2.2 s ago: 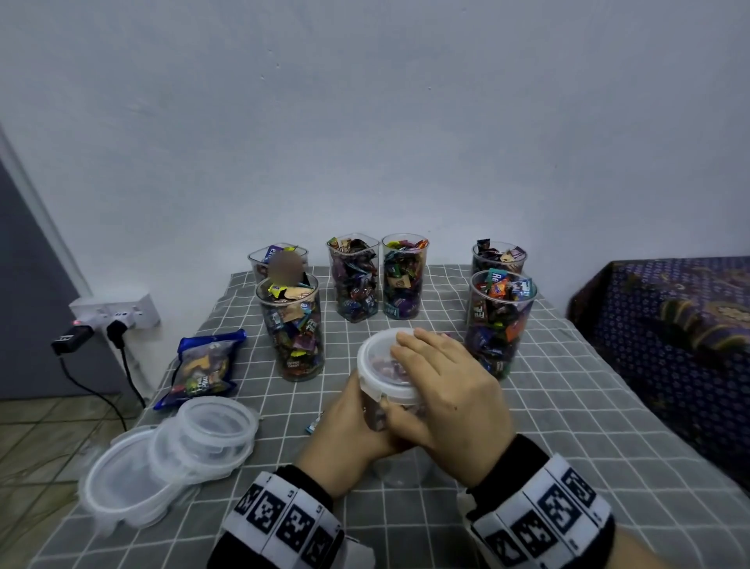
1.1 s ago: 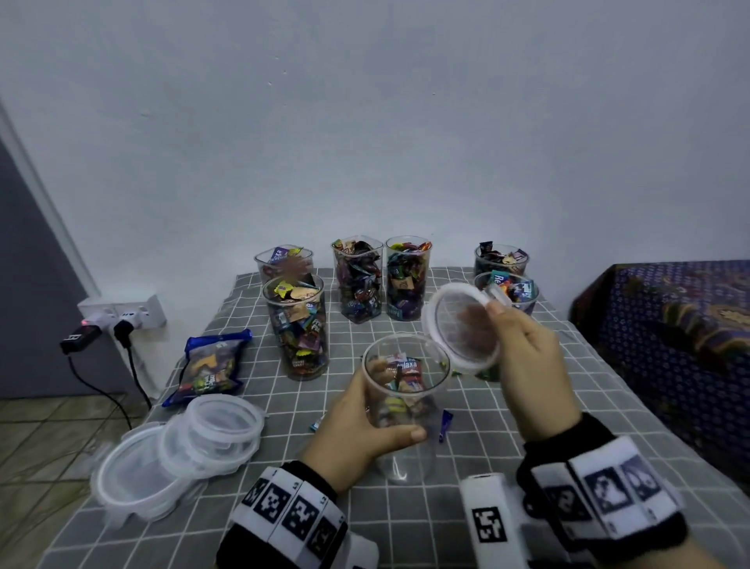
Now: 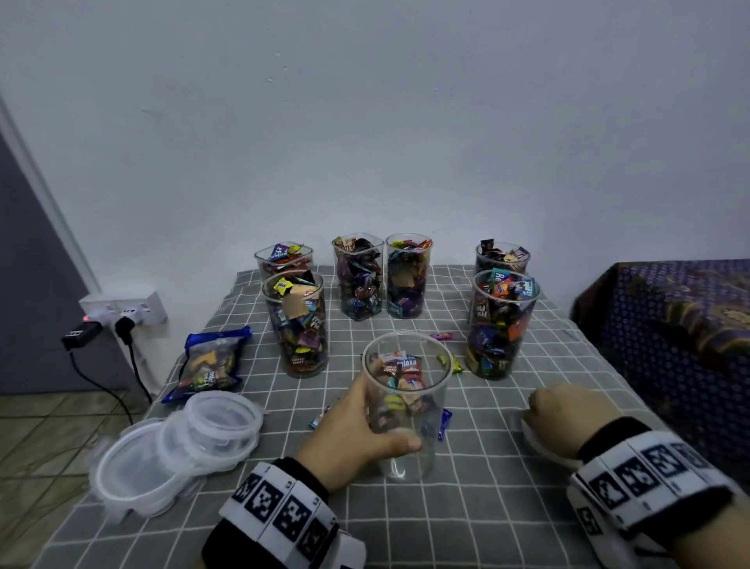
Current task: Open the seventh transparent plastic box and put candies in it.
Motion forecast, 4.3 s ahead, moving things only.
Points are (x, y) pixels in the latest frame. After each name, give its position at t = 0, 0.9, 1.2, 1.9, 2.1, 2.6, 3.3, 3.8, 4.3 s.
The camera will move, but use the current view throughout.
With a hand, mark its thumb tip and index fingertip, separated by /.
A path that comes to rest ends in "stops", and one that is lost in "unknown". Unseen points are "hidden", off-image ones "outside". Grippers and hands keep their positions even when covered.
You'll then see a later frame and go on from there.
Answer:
round translucent plastic lid: (547, 441) hidden hidden hidden hidden hidden hidden hidden (562, 430)
handful of candies with pink and red wrappers: hidden hidden hidden hidden hidden (451, 357) (404, 342) (399, 452) hidden
handful of candies with black and blue wrappers: hidden hidden hidden hidden hidden (351, 354) (346, 327) (348, 321) (393, 336)
left hand: (425, 451)/(398, 371) (375, 384)/(366, 341) (387, 388)/(386, 355) (360, 378)/(365, 380) (364, 380)/(364, 379) (356, 357)/(357, 353) (344, 340)/(348, 333) (345, 336)/(349, 328) (382, 331)/(390, 322)
right hand: (522, 403)/(532, 406) (409, 348)/(428, 335) (402, 360)/(414, 352) (412, 387)/(414, 382) (421, 380)/(422, 378) (442, 370)/(436, 364) (416, 337)/(411, 339) (421, 345)/(402, 348) (393, 416)/(419, 339)

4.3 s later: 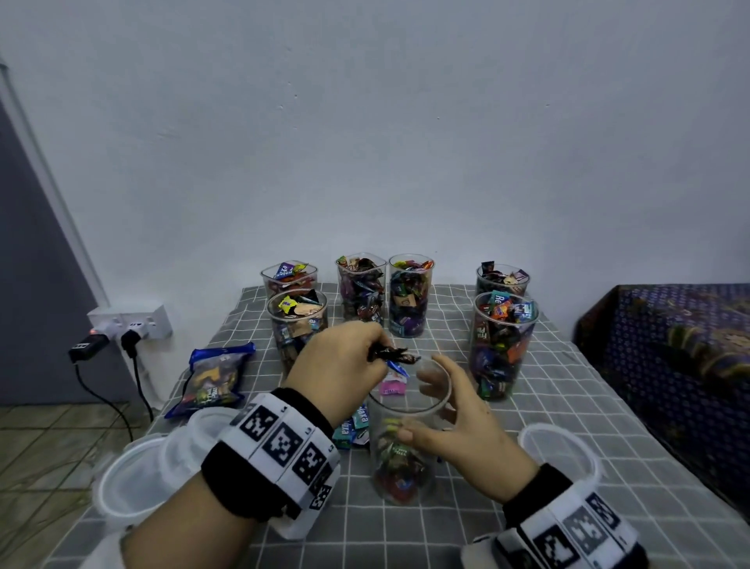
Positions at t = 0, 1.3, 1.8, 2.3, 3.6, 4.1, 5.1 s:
handful of candies with purple wrappers: hidden hidden hidden (409, 403) (453, 384) (423, 349) hidden
handful of candies with teal and black wrappers: (353, 429) (358, 420) (359, 430) (360, 423) (357, 400) (358, 400) (355, 385)
left hand: (383, 352)/(390, 343) (345, 448)/(357, 390) (358, 434)/(356, 422) (349, 415)/(349, 417) (359, 395)/(359, 393) (358, 398)/(360, 394) (360, 385)/(362, 382)
right hand: (392, 437)/(419, 360) (424, 442)/(412, 371) (382, 406)/(366, 378) (437, 438)/(420, 421) (458, 393)/(453, 391) (430, 342)/(435, 342) (386, 439)/(417, 361)

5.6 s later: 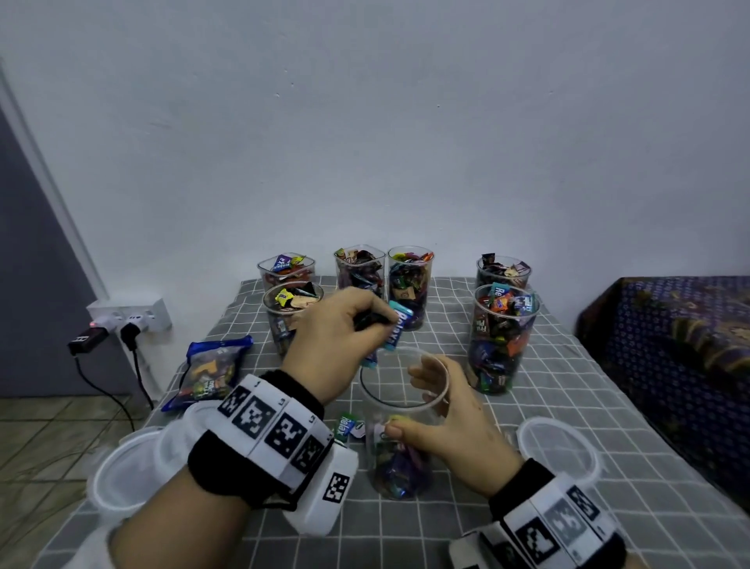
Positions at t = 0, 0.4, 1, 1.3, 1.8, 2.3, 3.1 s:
tall transparent plastic box: (402, 424) (404, 427) (400, 426) (361, 433) (312, 416) (321, 408) (368, 383)
handful of candies with teal and black wrappers: (386, 325) (410, 369) hidden hidden hidden hidden hidden
handful of candies with blue and yellow wrappers: (350, 429) hidden hidden hidden (365, 430) (377, 443) (444, 397)
left hand: (388, 325)/(396, 322) (417, 379)/(431, 365) (418, 396)/(397, 315) (382, 450)/(341, 334) (328, 407)/(289, 330) (340, 404)/(297, 328) (382, 374)/(342, 314)
right hand: (388, 438)/(413, 358) (382, 429)/(407, 359) (387, 440)/(410, 361) (356, 456)/(365, 370) (371, 427)/(351, 385) (381, 452)/(354, 423) (443, 393)/(430, 388)

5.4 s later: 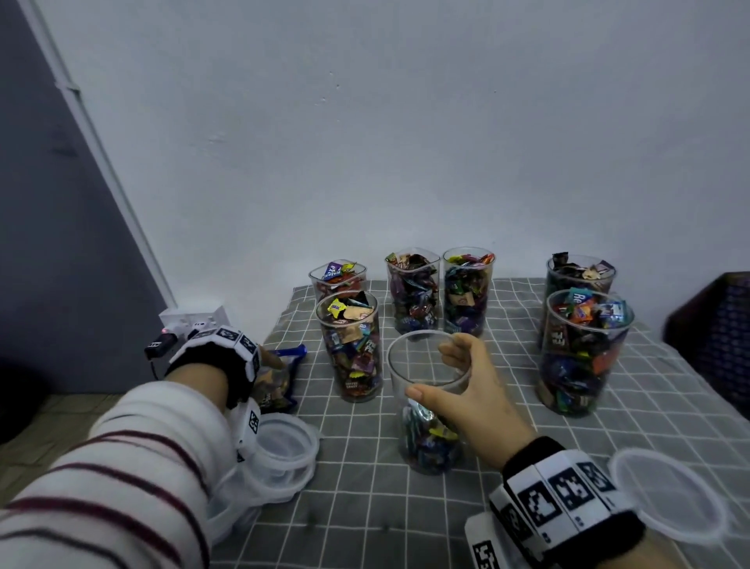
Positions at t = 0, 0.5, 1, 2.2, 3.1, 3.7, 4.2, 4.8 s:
tall transparent plastic box: (430, 402) (431, 400) (429, 401) (459, 382) stops
blue candy bag: hidden hidden hidden (359, 338) (409, 475) (409, 490) (416, 487) (406, 500)
right hand: (402, 389)/(443, 331) (399, 391)/(443, 331) (405, 393)/(442, 330) (434, 361)/(477, 318) (413, 422)/(420, 435) (413, 426)/(422, 442) (433, 430)/(442, 441) (418, 437)/(432, 453)

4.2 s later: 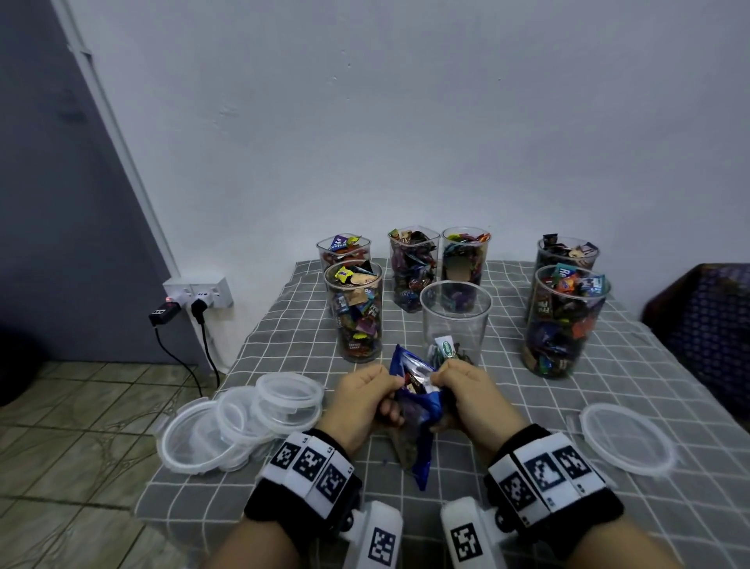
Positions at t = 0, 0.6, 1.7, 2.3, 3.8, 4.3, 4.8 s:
blue candy bag: (416, 414) (409, 417) (412, 413) (413, 406) (531, 266) (525, 264) (501, 262)
left hand: (399, 380)/(387, 394) (393, 378)/(395, 378) (394, 394)/(398, 385) (435, 425)/(420, 353) (494, 303)/(432, 247) (480, 330)/(440, 295) (477, 330)/(438, 293)
right hand: (429, 379)/(437, 385) (416, 383)/(429, 393) (440, 368)/(449, 383) (434, 360)/(445, 381) (546, 248)/(534, 261) (515, 246)/(537, 255) (479, 245)/(527, 240)

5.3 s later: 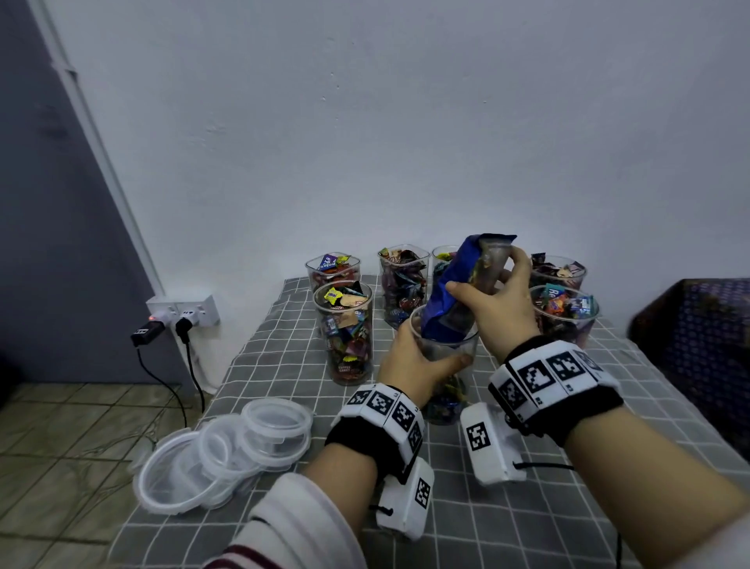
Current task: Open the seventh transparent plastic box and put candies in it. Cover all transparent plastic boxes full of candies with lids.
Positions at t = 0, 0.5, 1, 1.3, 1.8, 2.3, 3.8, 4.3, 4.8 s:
blue candy bag: (468, 287) (461, 284) (449, 279) (436, 283) (433, 284) (447, 281) (493, 273) (639, 296) outside
left hand: (468, 358)/(434, 315) (470, 357)/(435, 314) (469, 357)/(436, 315) (470, 356)/(435, 317) (467, 360)/(433, 315) (473, 360)/(436, 316) (468, 361)/(432, 316) (497, 411)/(451, 357) (614, 519)/(573, 453)
right hand: (453, 284)/(499, 247) (440, 284)/(493, 232) (435, 279)/(479, 214) (429, 291)/(449, 218) (411, 305)/(447, 240) (430, 315)/(460, 231) (468, 270)/(506, 257) (628, 287)/(648, 289) outside

